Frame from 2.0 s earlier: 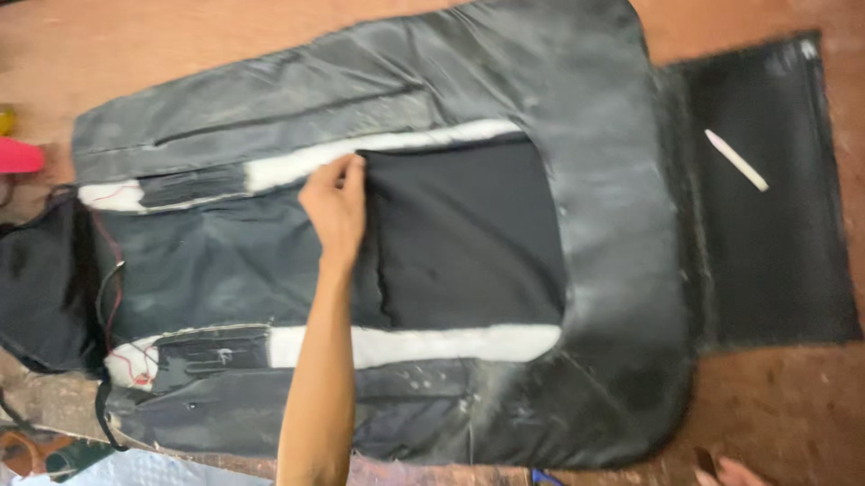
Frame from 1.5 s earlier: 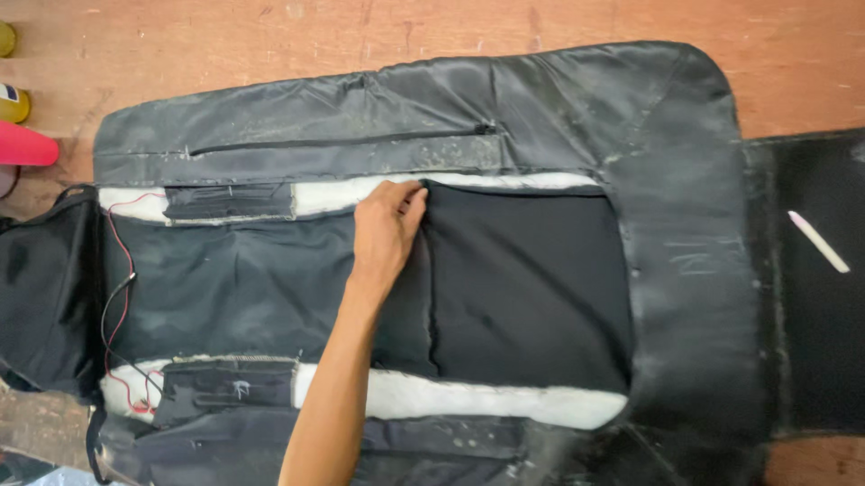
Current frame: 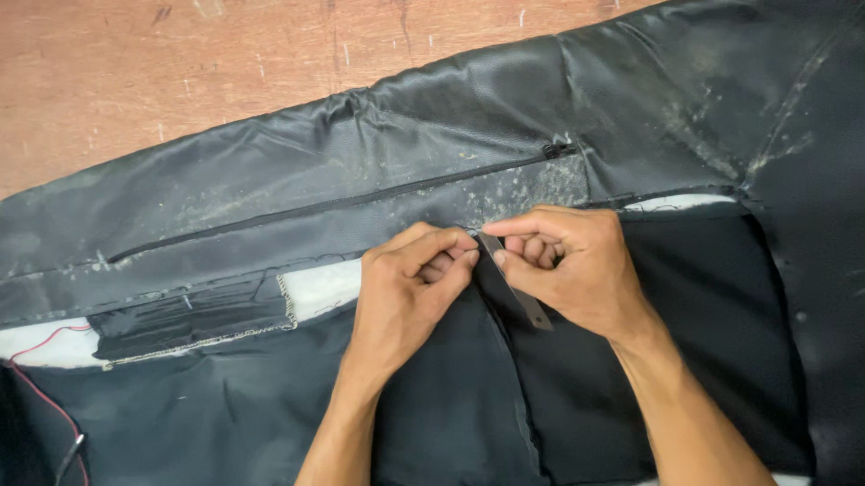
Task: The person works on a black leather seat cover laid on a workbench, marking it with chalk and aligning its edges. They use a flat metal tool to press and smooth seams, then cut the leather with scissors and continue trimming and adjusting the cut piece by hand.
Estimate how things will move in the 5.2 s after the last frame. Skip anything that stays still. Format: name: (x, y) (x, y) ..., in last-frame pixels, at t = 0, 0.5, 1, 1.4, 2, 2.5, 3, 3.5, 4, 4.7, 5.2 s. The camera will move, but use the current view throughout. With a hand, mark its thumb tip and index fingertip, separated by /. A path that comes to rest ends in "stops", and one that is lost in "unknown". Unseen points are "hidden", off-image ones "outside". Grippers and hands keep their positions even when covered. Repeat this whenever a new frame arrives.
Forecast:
flat metal blade: (518, 283) (508, 280) (510, 279) (509, 281) (501, 278) (499, 278) (521, 291) (511, 282) (504, 276) (507, 271) (514, 279)
left hand: (471, 257)/(471, 243) (467, 257)/(468, 243) (461, 263)/(463, 250) (458, 260)/(462, 250) (455, 263)/(462, 253) (453, 264)/(459, 252) (472, 249)/(463, 237) (464, 251)/(434, 238) (462, 251)/(424, 254) (458, 252)/(418, 252) (474, 253)/(441, 240)

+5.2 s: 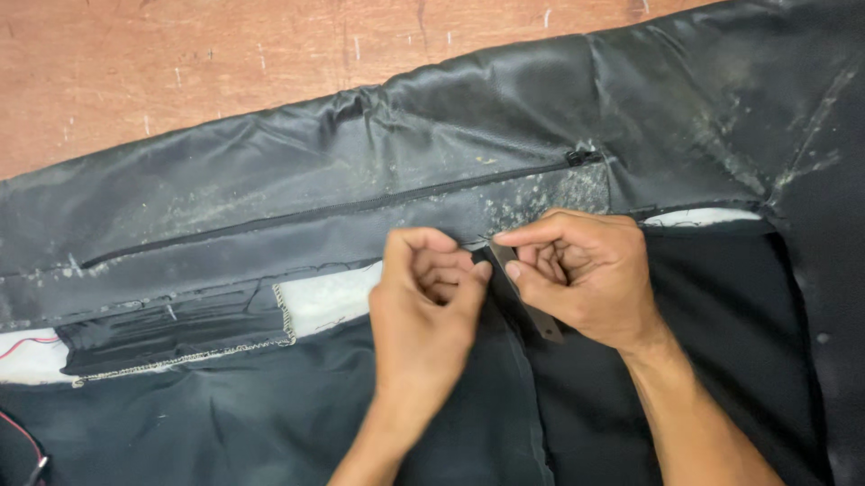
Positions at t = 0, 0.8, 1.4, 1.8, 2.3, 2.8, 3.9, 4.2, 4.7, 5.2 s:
flat metal blade: (527, 294) (512, 304) (550, 275) (577, 284) outside outside outside outside outside outside
left hand: (484, 266)/(449, 252) (467, 274)/(423, 265) (498, 274)/(457, 258) outside outside outside outside outside outside outside
right hand: (515, 267)/(507, 240) (500, 278)/(492, 250) (550, 246)/(549, 217) (575, 235)/(601, 254) outside/(588, 459) outside outside outside outside outside

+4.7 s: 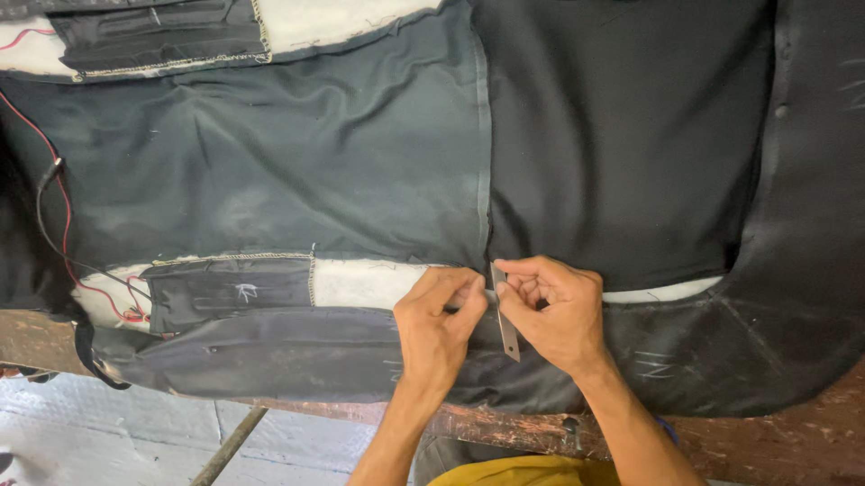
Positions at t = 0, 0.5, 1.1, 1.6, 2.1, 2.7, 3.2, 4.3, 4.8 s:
flat metal blade: (506, 315) (503, 315) (508, 309) (491, 314) (521, 309) (693, 222) (841, 254) outside outside
black leather seat cover: (485, 131) (484, 131) (483, 128) (485, 132) (485, 130) (486, 140) (480, 145) (497, 148) (479, 145)
left hand: (482, 286)/(476, 276) (472, 281)/(469, 275) (489, 273)/(472, 267) (464, 271)/(468, 277) (465, 274)/(461, 276) (609, 175)/(619, 145) outside (695, 191)/(737, 161) (684, 202)/(708, 177)
right hand: (501, 286)/(499, 264) (499, 287)/(496, 264) (507, 284)/(508, 260) (489, 292)/(487, 265) (524, 290)/(524, 262) (725, 204)/(742, 170) (859, 218)/outside outside outside

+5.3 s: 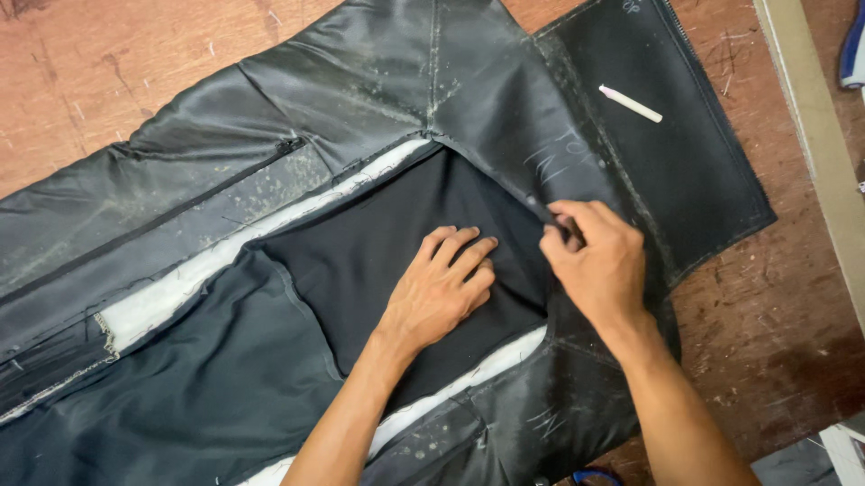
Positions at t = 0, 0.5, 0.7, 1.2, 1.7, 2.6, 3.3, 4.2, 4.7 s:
flat metal blade: (576, 235) (612, 205) (610, 205) (608, 203) (608, 197) hidden (717, 227) hidden hidden
white chalk pencil: (631, 104) (631, 104) (631, 104) (631, 104) (631, 104) (631, 104) (631, 104) (642, 119) (460, 278)
left hand: (486, 289)/(484, 271) (491, 281)/(485, 258) (483, 286)/(476, 246) (388, 255)/(343, 211) (297, 244)/(275, 225) (395, 293)/(339, 223) (393, 292)/(341, 222) (411, 338)/(363, 267) (387, 307)/(362, 266)
right hand: (545, 225)/(553, 201) (560, 215)/(563, 199) (559, 218)/(563, 199) (556, 215)/(562, 197) (557, 212)/(565, 194) (568, 198)/(580, 181) (707, 245)/(711, 207) (641, 154)/(645, 155) (461, 277)/(468, 274)

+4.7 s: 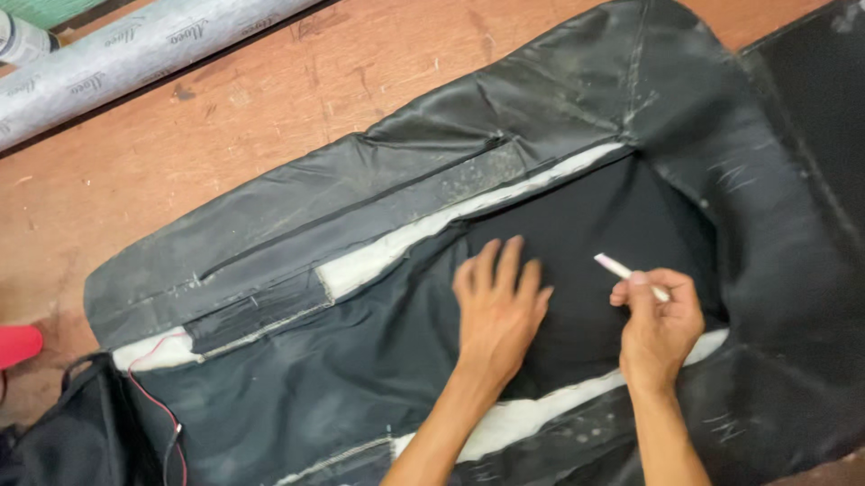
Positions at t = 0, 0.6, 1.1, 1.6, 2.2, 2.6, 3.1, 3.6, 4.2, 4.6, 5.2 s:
white chalk pencil: (631, 277) (603, 279) (607, 295) (665, 350) outside outside outside outside stops
left hand: (554, 297)/(537, 256) (567, 305)/(548, 208) (565, 309)/(547, 207) (565, 306)/(547, 206) (533, 376)/(525, 352) (527, 412)/(506, 381) (528, 409)/(506, 378) (523, 409)/(503, 379) (516, 410)/(496, 378) stops
right hand: (631, 276)/(639, 274) (592, 270)/(609, 275) (592, 284)/(604, 288) (648, 341)/(669, 342) outside outside outside outside outside outside outside

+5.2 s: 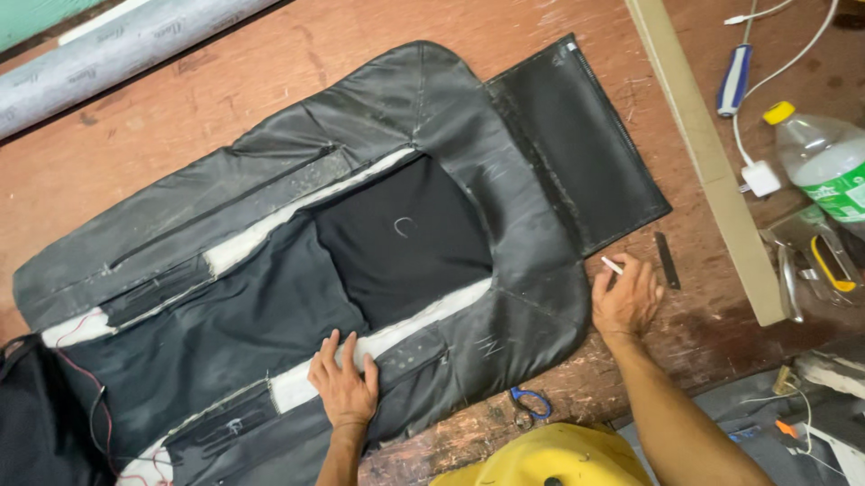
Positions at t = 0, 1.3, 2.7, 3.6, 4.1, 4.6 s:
left hand: (368, 355)/(352, 332) (369, 355)/(352, 332) (370, 357)/(354, 334) (370, 350)/(353, 326) (362, 352)/(340, 327) (364, 435)/(348, 422)

